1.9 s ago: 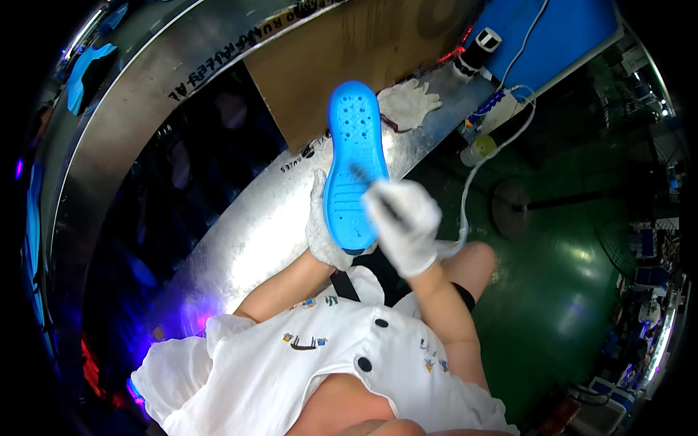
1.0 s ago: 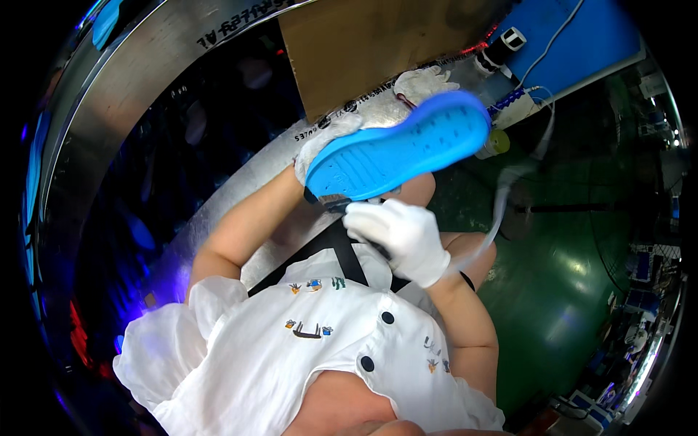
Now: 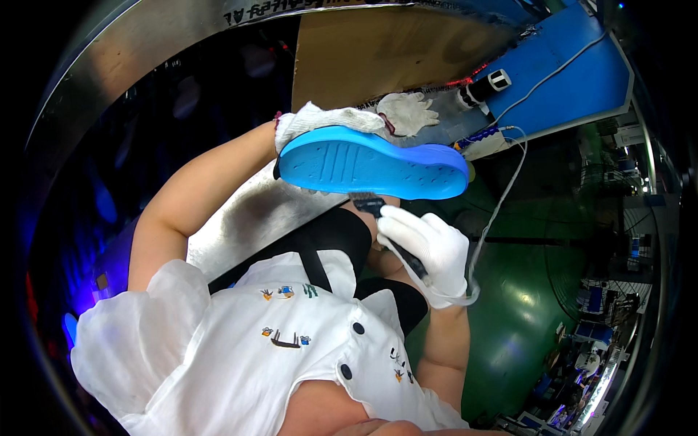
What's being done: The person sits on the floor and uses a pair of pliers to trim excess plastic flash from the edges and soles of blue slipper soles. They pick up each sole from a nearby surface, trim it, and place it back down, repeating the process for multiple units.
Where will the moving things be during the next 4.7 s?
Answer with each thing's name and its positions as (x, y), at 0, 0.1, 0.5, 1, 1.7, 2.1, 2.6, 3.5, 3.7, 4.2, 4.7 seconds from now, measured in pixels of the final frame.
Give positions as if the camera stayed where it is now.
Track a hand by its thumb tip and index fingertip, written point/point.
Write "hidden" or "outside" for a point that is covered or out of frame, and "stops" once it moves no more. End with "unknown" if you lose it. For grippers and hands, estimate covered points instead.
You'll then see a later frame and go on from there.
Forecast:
black brush with hose: (395, 234) (416, 226) (374, 217) (405, 222) (414, 208) (395, 188) (366, 215) (355, 230) (331, 241) (346, 237) (374, 235)
blue shoe sole: (373, 166) (374, 161) (374, 141) hidden hidden hidden hidden hidden hidden hidden hidden
blue shoe sole: hidden hidden hidden hidden (80, 96) (333, 169) (337, 172) (341, 150) (346, 150) (375, 193) (371, 185)
left hand: (363, 118)/(381, 124) (362, 119)/(380, 124) (334, 118)/(385, 136) unknown
right hand: (394, 235)/(395, 218) (403, 236)/(403, 218) (366, 208)/(373, 194) (400, 231)/(415, 212) (406, 207)/(412, 195) (388, 182)/(390, 181) (346, 199)/(354, 194) (345, 214)/(353, 206) (333, 226)/(340, 219) (338, 244)/(338, 227) (362, 247)/(361, 233)

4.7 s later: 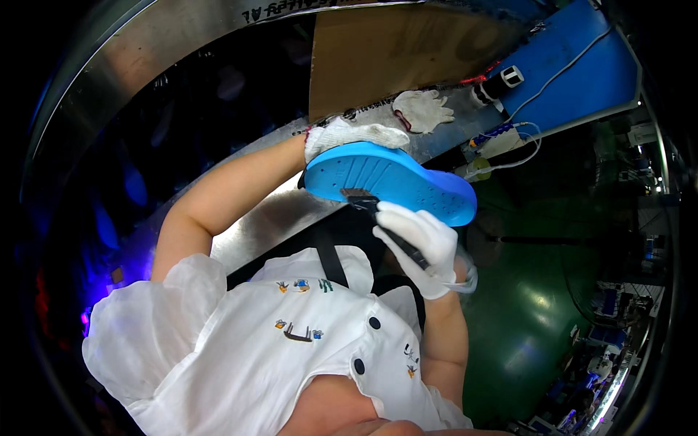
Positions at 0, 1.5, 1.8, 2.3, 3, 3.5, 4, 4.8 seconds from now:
black brush with hose: (390, 229) (417, 217) (415, 211) (382, 204) (415, 181) (372, 225) (392, 193) (404, 201)
blue shoe sole: (387, 182) outside hidden hidden hidden hidden hidden hidden
blue shoe sole: hidden hidden hidden hidden (354, 164) (360, 169) (367, 165) (363, 137)
right hand: (378, 241)/(377, 226) (404, 223)/(419, 208) (399, 213)/(410, 198) (368, 206)/(375, 191) (407, 176)/(411, 173) (362, 215)/(367, 208) (372, 189)/(381, 181) (372, 207)/(379, 195)

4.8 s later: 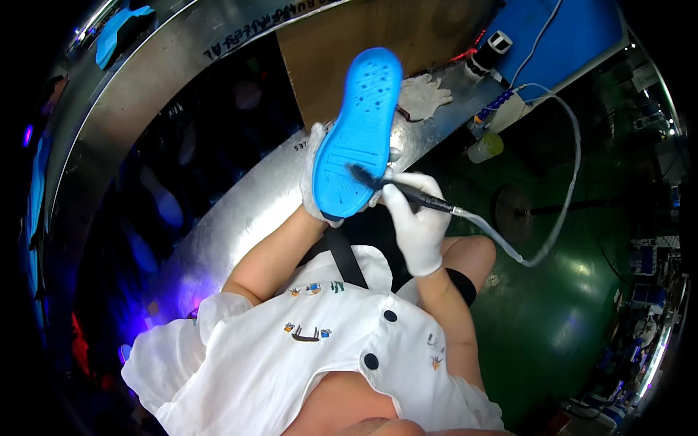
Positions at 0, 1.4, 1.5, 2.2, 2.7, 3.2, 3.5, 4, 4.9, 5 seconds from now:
black brush with hose: (406, 192) (388, 229) (396, 243) (392, 242) (391, 221) (394, 206) (429, 202) (414, 155) (353, 220) (349, 227)
blue shoe sole: (358, 136) (374, 175) (371, 176) (337, 161) hidden (115, 7) stops
blue shoe sole: hidden hidden hidden hidden hidden hidden (278, 133) (367, 174) (376, 152) (373, 149)
left hand: (315, 126)/(380, 127) (361, 139)/(367, 153) (358, 138)/(366, 153) (292, 136)/(331, 146) unknown
right hand: (375, 204)/(380, 191) (383, 238)/(381, 222) (384, 240)/(383, 222) (384, 241)/(383, 224) (373, 230)/(379, 208) (380, 209)/(383, 194) (418, 201)/(424, 191) (402, 154)/(407, 152) (362, 206)/(361, 194) (352, 218)/(349, 206)

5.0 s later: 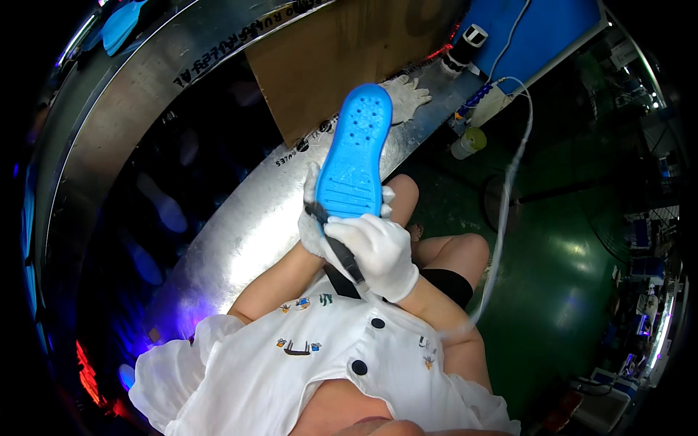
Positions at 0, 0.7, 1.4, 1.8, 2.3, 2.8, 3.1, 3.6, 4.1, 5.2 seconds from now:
black brush with hose: (336, 244) (371, 212) (375, 259) (367, 255) (380, 253) (386, 235) (382, 223) (372, 216) (434, 195) (390, 175)
blue shoe sole: (354, 156) (361, 154) (372, 182) (362, 172) (347, 151) (181, 68) (99, 24) (99, 24) hidden hidden
blue shoe sole: hidden hidden hidden hidden hidden hidden hidden hidden (294, 156) (342, 164)
left hand: (311, 164)/(375, 172) (299, 134)/(356, 138) (344, 150)/(349, 145) (351, 135)/(362, 132) (316, 106)/(331, 119) (73, 99)/(159, 46) (74, 177)/(92, 143) unknown
right hand: (339, 234)/(333, 224) (352, 222)/(353, 210) (358, 251)/(348, 238) (369, 252)/(354, 240) (366, 252)/(362, 239) (373, 252)/(376, 228) (367, 236)/(369, 212) (357, 221)/(359, 209) (429, 195)/(434, 185) (372, 175)/(376, 164)

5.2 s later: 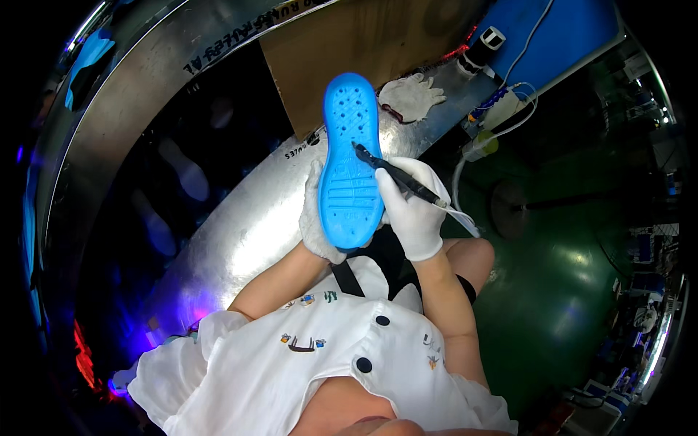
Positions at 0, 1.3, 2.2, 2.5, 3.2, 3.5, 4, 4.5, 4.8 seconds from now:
black brush with hose: (401, 177) (343, 259) (390, 238) (402, 242) (377, 244) (385, 231) (417, 203) (397, 168) (354, 176)
blue shoe sole: (351, 161) (381, 190) (367, 174) (360, 170) (129, 61) hidden hidden hidden hidden
blue shoe sole: hidden hidden hidden hidden hidden hidden (61, 213) (326, 175) (325, 169)
left hand: (308, 165)/(370, 176) (357, 162)/(367, 162) (345, 141)/(358, 143) (337, 135)/(351, 134) unknown
right hand: (383, 176)/(388, 165) (338, 265)/(332, 250) (391, 246)/(376, 229) (396, 244)/(393, 229) (364, 257)/(369, 236) (375, 239)/(377, 223) (412, 206)/(414, 193) (387, 167)/(390, 162) (333, 171)/(339, 165)

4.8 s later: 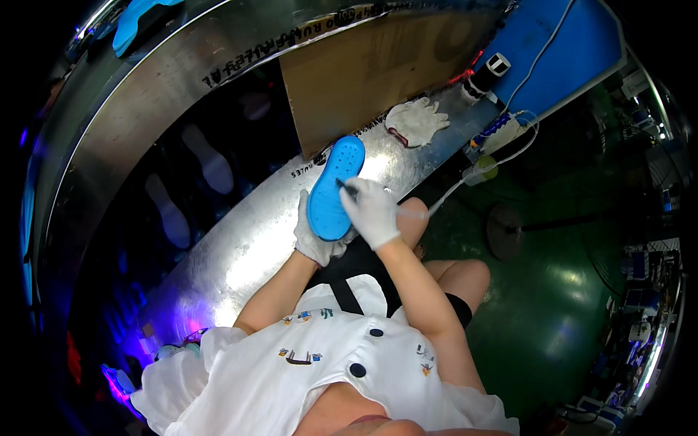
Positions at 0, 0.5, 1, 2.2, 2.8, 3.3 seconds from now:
black brush with hose: (362, 197) (358, 241) (335, 266) (362, 280) (373, 258) (398, 248)
blue shoe sole: (334, 189) (352, 193) (353, 176) (369, 219) (363, 202) (348, 178)
left hand: (300, 192)/(342, 193) (308, 196)/(360, 195) (310, 185)/(357, 181) (337, 201)/(359, 185) (348, 179)/(362, 168) (321, 145)/(329, 152)
right hand: (343, 192)/(348, 186) (348, 236)/(351, 230) (332, 261)/(331, 249) (346, 275)/(338, 261) (374, 265)/(365, 249) (395, 252)/(387, 240)

